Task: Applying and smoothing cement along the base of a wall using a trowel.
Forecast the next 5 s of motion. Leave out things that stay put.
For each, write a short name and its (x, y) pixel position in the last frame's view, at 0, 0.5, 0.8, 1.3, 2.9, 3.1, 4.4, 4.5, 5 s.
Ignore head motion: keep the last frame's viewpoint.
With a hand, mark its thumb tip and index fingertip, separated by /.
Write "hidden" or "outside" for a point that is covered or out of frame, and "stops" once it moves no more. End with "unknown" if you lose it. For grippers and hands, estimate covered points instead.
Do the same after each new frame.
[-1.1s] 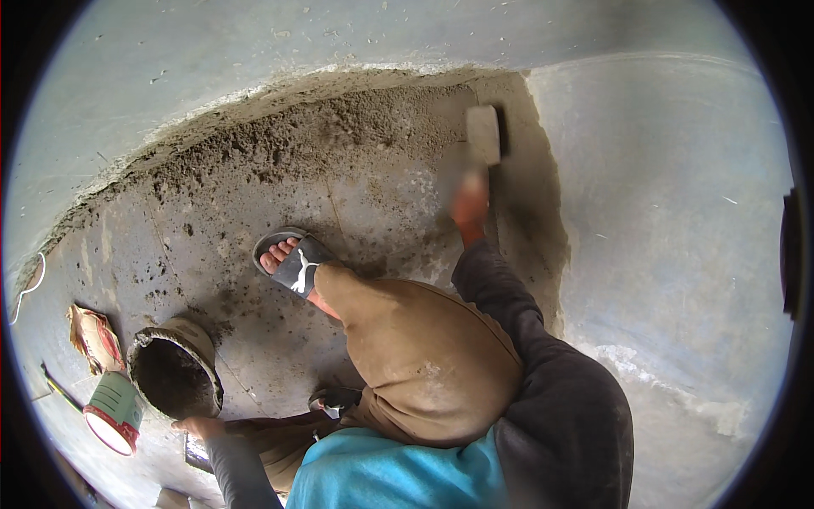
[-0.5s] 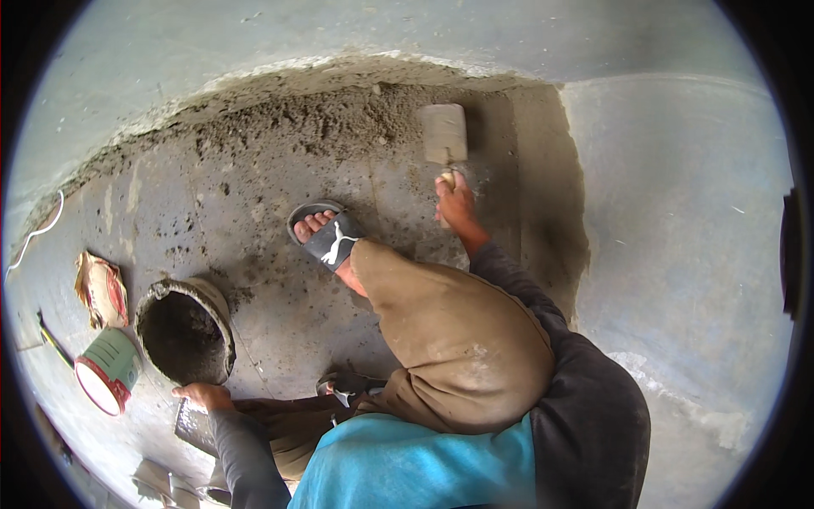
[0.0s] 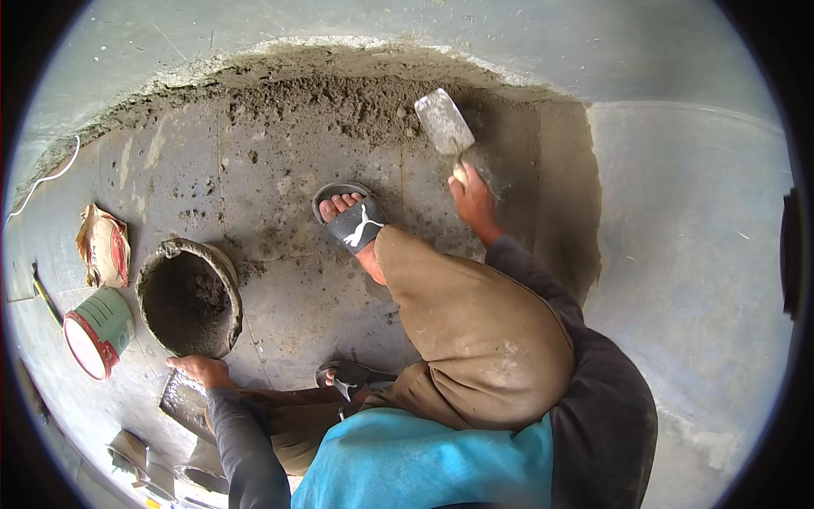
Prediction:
metal trowel with wooden handle: (449, 135) (488, 146) (462, 130) (461, 163) (292, 110) (231, 163) (177, 250) (183, 251) (253, 291)
black cement-coated bucket with wire handle: (189, 299) (193, 294) (194, 298) (204, 283) (212, 273) (202, 271) (199, 314) (198, 314) (202, 321)
left hand: (168, 358)/(187, 354) (168, 354)/(185, 351) (168, 356)/(189, 354) (170, 351)/(190, 347) (178, 354)/(191, 335) (170, 349)/(182, 327) (173, 354)/(184, 340) (172, 353)/(184, 338) (179, 365)/(192, 351)
right hand: (457, 180)/(466, 165) (483, 189)/(487, 178) (449, 145)/(453, 148) (421, 167)/(423, 176) (336, 121)/(340, 100) (288, 155)/(274, 128) (202, 227)/(191, 229) (206, 231)/(195, 231) (263, 294)/(273, 282)

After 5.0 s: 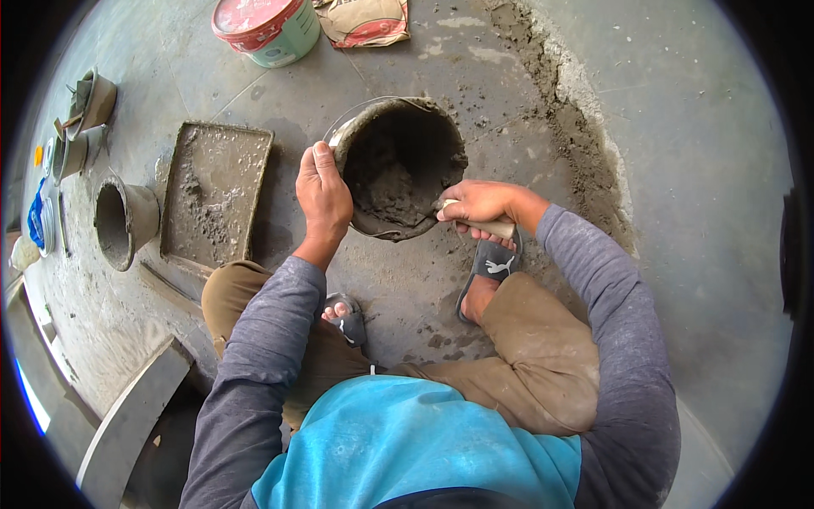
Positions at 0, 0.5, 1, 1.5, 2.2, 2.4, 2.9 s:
metal trowel with wooden handle: (430, 206) (411, 180) (416, 172) (403, 182) (397, 187) (384, 206) (561, 145)
black cement-coated bucket with wire handle: (399, 167) (384, 171) (380, 173) (368, 174) (339, 171) (324, 176) (335, 173)
left hand: (325, 148)/(339, 159) (317, 130)/(329, 149) (318, 131)/(330, 147) (278, 149)/(293, 153) (247, 151)/(258, 156) (231, 160)/(248, 161) (242, 149)/(263, 151)
right hand: (442, 220)/(446, 222) (441, 183)/(442, 194) (470, 181)/(470, 174) (454, 196)/(459, 179) (447, 206)/(449, 190) (446, 220)/(441, 203) (572, 185)/(571, 182)

